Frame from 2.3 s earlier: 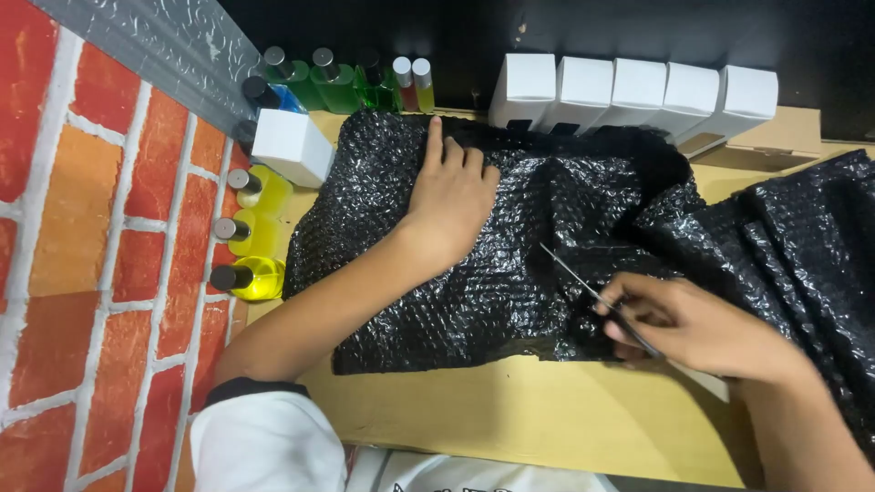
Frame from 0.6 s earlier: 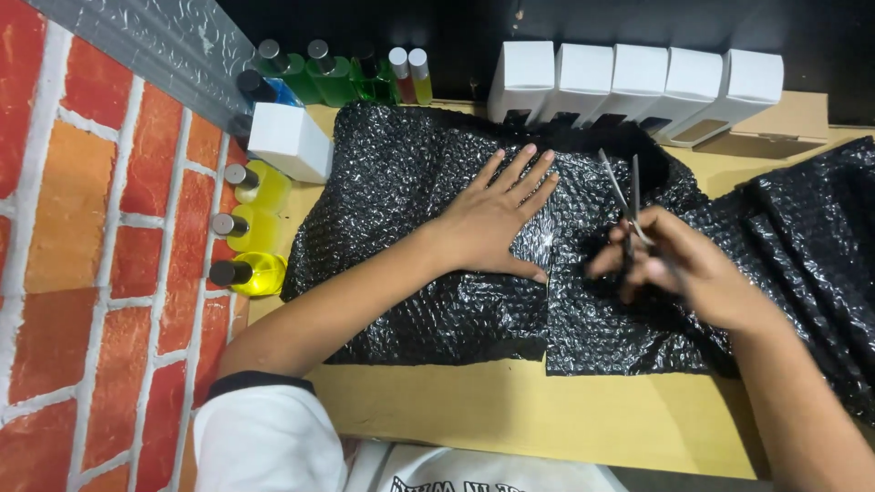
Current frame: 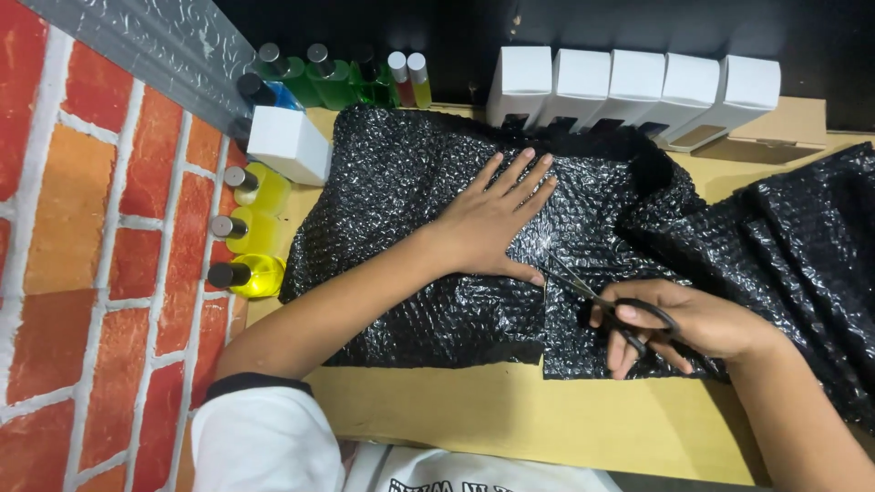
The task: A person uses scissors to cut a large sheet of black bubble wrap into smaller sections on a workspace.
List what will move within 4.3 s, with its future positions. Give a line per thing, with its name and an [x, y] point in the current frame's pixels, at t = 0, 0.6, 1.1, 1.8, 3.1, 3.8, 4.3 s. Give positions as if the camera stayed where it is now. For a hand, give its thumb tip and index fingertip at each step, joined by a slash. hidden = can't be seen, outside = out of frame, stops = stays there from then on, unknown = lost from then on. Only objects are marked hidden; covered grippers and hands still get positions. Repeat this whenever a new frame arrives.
black-handled scissors: [602, 303] [588, 282] [570, 279] [562, 270] [556, 265] [556, 267] [631, 310]
left hand: [543, 287]/[558, 178] [543, 283]/[557, 176] [544, 267]/[555, 178] [531, 236]/[554, 176] [527, 230]/[553, 178] [526, 229]/[553, 179] [543, 238]/[555, 173]
right hand: [616, 309]/[601, 333] [600, 295]/[580, 296] [583, 304]/[550, 292] [566, 292]/[543, 281] [550, 285]/[536, 270] [549, 290]/[537, 274] [648, 349]/[622, 334]

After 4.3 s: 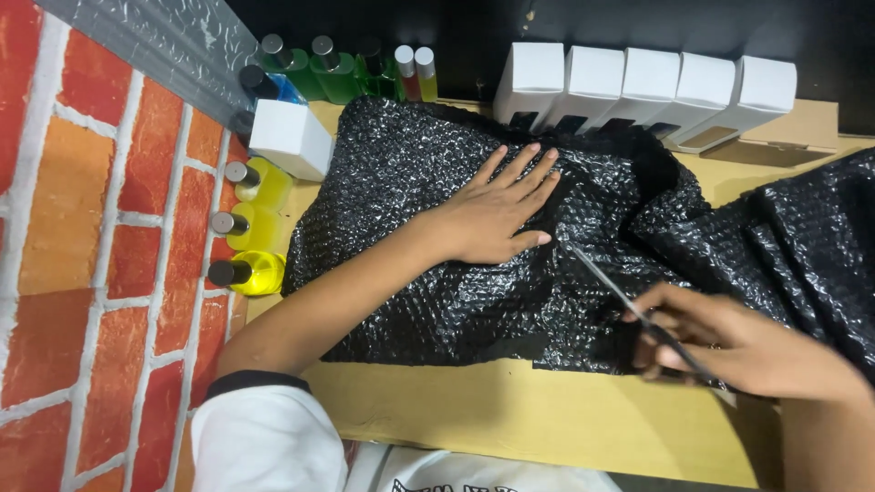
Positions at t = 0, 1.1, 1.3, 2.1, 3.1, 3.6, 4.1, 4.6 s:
black-handled scissors: [636, 312] [649, 271] [630, 281] [601, 277] [586, 274] [579, 271] stops
left hand: [549, 238]/[562, 172] [547, 269]/[576, 192] [547, 270]/[575, 194] [547, 263]/[575, 187] [545, 297]/[574, 183] [541, 300]/[575, 182] [556, 307]/[557, 183] [522, 283]/[551, 194]
right hand: [652, 351]/[626, 335] [688, 292]/[634, 294] [671, 278]/[623, 314] [627, 286]/[585, 297] [608, 292]/[570, 290] [597, 295]/[559, 276] [598, 284]/[553, 278] [599, 283]/[551, 276]

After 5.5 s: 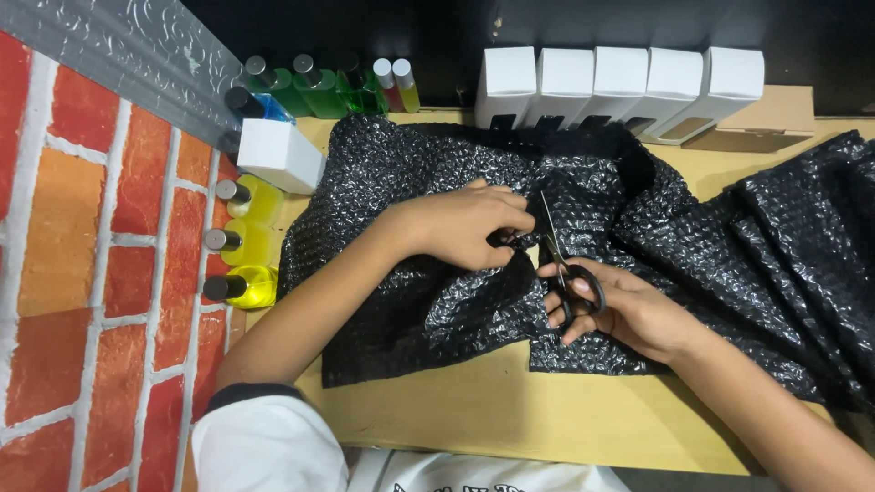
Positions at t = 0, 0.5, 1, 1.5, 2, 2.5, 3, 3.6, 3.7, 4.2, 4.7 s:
left hand: [507, 254]/[507, 252] [526, 242]/[532, 214] [546, 275]/[550, 189] [540, 257]/[554, 192] [529, 254]/[553, 209] [517, 225]/[546, 207] [512, 217]/[548, 204] [514, 217]/[551, 202] [515, 218]/[551, 203] [514, 218]/[550, 203] [523, 226]/[551, 203]
right hand: [576, 283]/[540, 276] [564, 287]/[536, 278] [577, 289]/[539, 278] [567, 293]/[535, 283] [561, 295]/[540, 281] [559, 288]/[540, 278] [554, 281]/[534, 271] [549, 285]/[529, 273] stops

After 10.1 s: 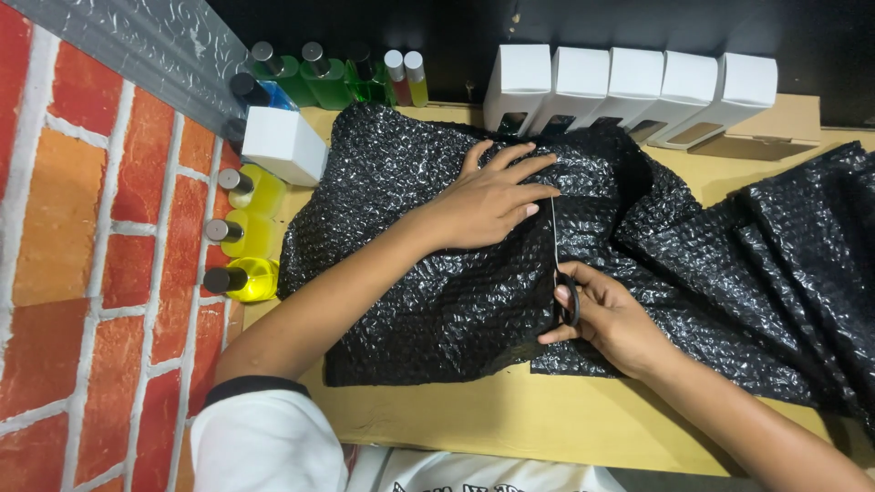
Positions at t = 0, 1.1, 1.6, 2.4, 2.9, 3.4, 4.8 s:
left hand: [532, 209]/[555, 199] [531, 214]/[553, 194] [530, 214]/[552, 192] [530, 195]/[555, 172] [524, 212]/[548, 188] [540, 237]/[551, 186] [535, 223]/[547, 194]

